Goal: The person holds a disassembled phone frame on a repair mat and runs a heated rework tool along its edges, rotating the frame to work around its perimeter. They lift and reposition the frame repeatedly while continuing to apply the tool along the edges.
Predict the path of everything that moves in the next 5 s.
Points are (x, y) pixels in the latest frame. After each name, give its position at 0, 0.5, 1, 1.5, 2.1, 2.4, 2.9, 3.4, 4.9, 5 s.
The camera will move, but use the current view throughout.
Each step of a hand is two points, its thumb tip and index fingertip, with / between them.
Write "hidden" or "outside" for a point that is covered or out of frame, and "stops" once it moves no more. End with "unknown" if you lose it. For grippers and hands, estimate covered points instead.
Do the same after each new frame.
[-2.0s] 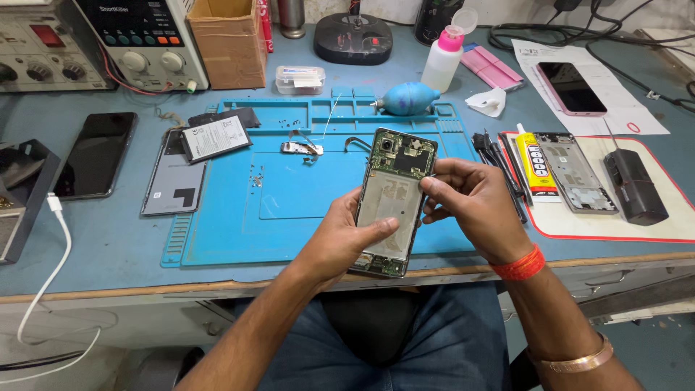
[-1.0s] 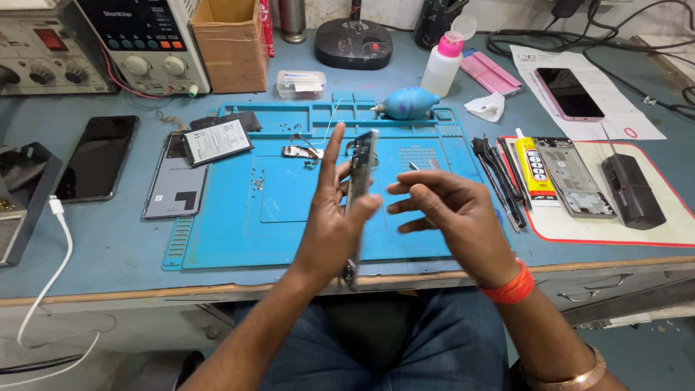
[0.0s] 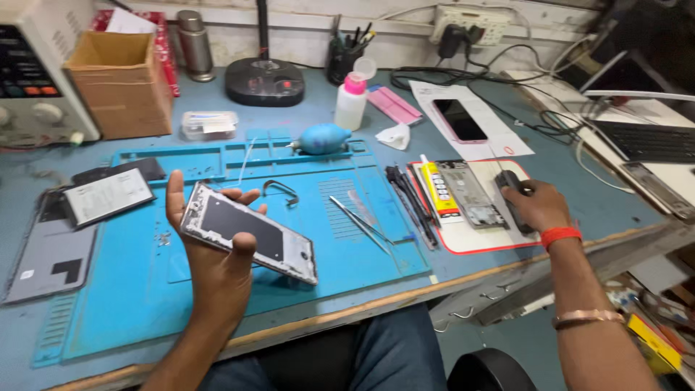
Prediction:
disassembled phone frame: (250, 232) (239, 254) (258, 248) (277, 241) (276, 241) stops
black handheld tool with thin metal rod: (515, 200) (505, 235) (410, 351) (408, 357) (402, 359) (400, 361) (400, 359) (397, 363) (389, 368) (385, 373)
left hand: (246, 244)/(176, 176) (225, 290)/(207, 201) (165, 208)/(250, 169) (193, 183)/(288, 160) (190, 186)/(283, 162) (188, 185)/(280, 162) (182, 189)/(275, 165) (181, 189)/(272, 166) stops
right hand: (505, 189)/(521, 188) (517, 196)/(478, 209) (401, 338)/(386, 318) (391, 364)/(393, 327) (386, 367)/(389, 331) (384, 371)/(387, 331) (382, 369)/(387, 331) (379, 374)/(385, 334) (372, 382)/(374, 340) (371, 385)/(371, 342)

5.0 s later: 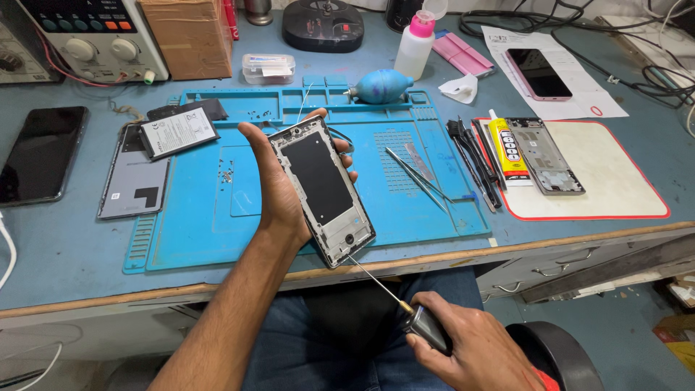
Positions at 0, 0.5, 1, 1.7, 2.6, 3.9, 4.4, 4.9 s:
disassembled phone frame: (323, 191) (321, 193) (317, 196) (317, 200) (316, 229) (338, 228) stops
black handheld tool with thin metal rod: (429, 329) (422, 333) (422, 334) (438, 326) (462, 315) (503, 287) (503, 282) (497, 281)
left hand: (239, 133)/(323, 114) (234, 134)/(319, 114) (228, 145)/(309, 118) (239, 179)/(261, 137) (292, 275)/(299, 202) (300, 269)/(303, 205) (304, 267)/(299, 201) (306, 269)/(298, 201)
right hand: (411, 339)/(413, 300) (406, 345)/(406, 304) (407, 346)/(406, 307) (420, 336)/(421, 296) (440, 322)/(445, 287) (493, 307)/(487, 262) (493, 304)/(482, 256) (483, 303)/(477, 259)

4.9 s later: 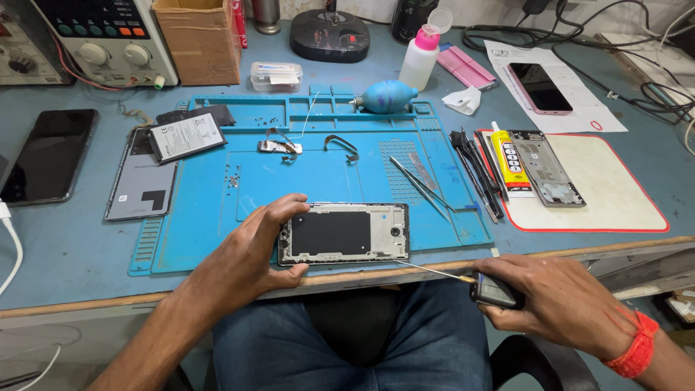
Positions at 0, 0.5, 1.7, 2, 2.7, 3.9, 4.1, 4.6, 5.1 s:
black handheld tool with thin metal rod: (497, 291) (491, 290) (476, 288) (471, 286) (470, 286) (484, 279) (483, 276) (477, 273) (471, 272)
left hand: (308, 275)/(303, 207) (309, 274)/(302, 205) (309, 273)/(304, 207) (311, 272)/(305, 206) (310, 272)/(305, 208) (317, 270)/(313, 203) (317, 269)/(313, 200) (298, 268)/(307, 195) (303, 269)/(305, 191)
right hand: (483, 313)/(478, 269) (480, 312)/(467, 265) (469, 310)/(455, 261) (462, 308)/(449, 259) (461, 308)/(450, 262) (471, 305)/(461, 257) (474, 301)/(465, 255) (467, 297)/(457, 250) (461, 296)/(448, 251)

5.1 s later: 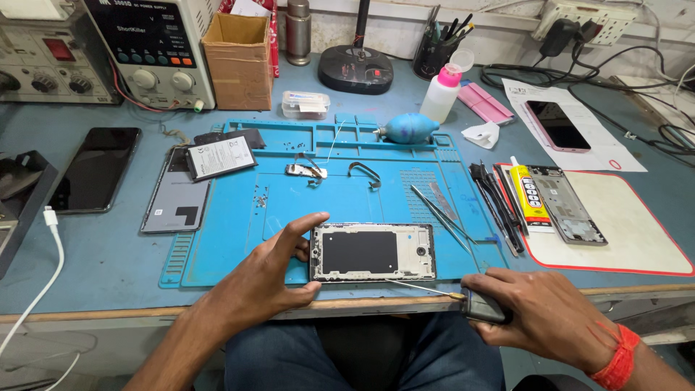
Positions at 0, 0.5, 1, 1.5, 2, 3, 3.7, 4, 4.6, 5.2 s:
black handheld tool with thin metal rod: (488, 305) (488, 298) (488, 298) (488, 297) (484, 296) (476, 295) (471, 294) (466, 294) (462, 289) (458, 293)
right hand: (477, 330)/(464, 282) (482, 322)/(463, 274) (482, 323)/(463, 275) (476, 323)/(459, 273) (474, 320)/(457, 272) (466, 321)/(451, 271) (459, 319)/(443, 268) (454, 317)/(440, 268) (451, 312)/(437, 265) (452, 315)/(434, 265)

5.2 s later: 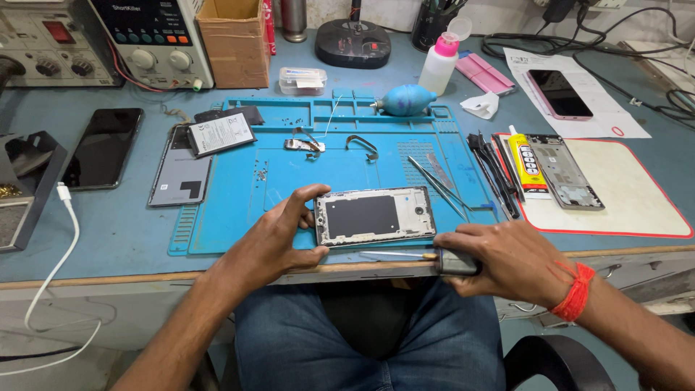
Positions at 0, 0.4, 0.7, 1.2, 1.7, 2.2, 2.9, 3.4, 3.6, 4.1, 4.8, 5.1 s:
disassembled phone frame: (374, 216) (378, 220) (377, 224) (377, 224) (377, 224) (377, 224) (377, 224) (377, 224) (377, 224) (377, 224) (382, 233) (384, 235)
black handheld tool with thin metal rod: (457, 262) (460, 269) (450, 278) (447, 288) (440, 292) (433, 291) (458, 292) (459, 292) (465, 293) (481, 297) (501, 268) (499, 265)
left hand: (329, 256)/(326, 189) (330, 258)/(331, 194) (344, 269)/(349, 205) (341, 267)/(340, 263) (332, 260)/(335, 256) (327, 257)/(329, 251) (273, 233)/(269, 230) (276, 238)/(274, 235) (278, 232)/(282, 225) (324, 266)/(312, 187) (334, 275)/(323, 205) (338, 275)/(328, 205)
right hand: (451, 283)/(433, 236) (447, 294)/(437, 244) (442, 300)/(428, 250) (437, 312)/(426, 261) (430, 316)/(422, 263) (422, 313)/(416, 263) (440, 311)/(438, 264) (441, 313)/(439, 266) (445, 312)/(447, 265) (464, 310)/(467, 275) (479, 272)/(496, 268) (473, 271)/(497, 261)

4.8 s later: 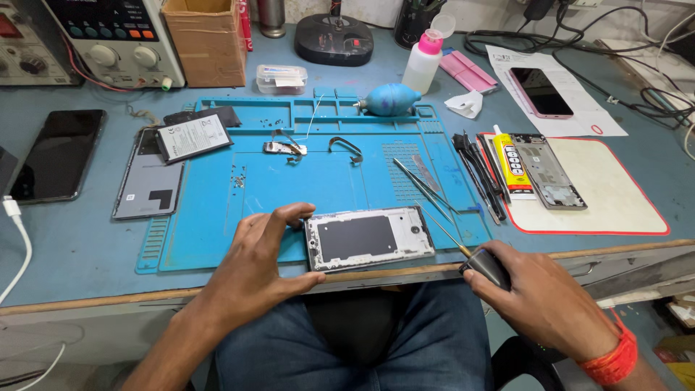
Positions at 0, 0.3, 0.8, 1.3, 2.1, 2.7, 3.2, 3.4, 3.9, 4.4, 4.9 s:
black handheld tool with thin metal rod: (488, 268) (486, 267) (470, 265) (452, 260) (514, 237) (510, 228) (500, 222) (497, 222) (483, 217) (489, 216) (466, 245)
left hand: (319, 282)/(306, 210) (324, 282)/(312, 210) (324, 282)/(308, 222) (326, 281)/(309, 224) (321, 278)/(307, 218) (320, 276)/(307, 219) (320, 277)/(306, 219) (319, 276)/(305, 219) (319, 276)/(305, 217) (323, 275)/(310, 214) (352, 248)/(348, 249)
right hand: (466, 274)/(483, 268) (460, 273)/(483, 261) (450, 276)/(477, 265) (428, 273)/(458, 261) (497, 258)/(498, 219) (494, 253)/(491, 213) (490, 249)/(479, 205) (486, 248)/(474, 205) (472, 243)/(464, 205) (475, 240)/(464, 201) (457, 271)/(436, 225)

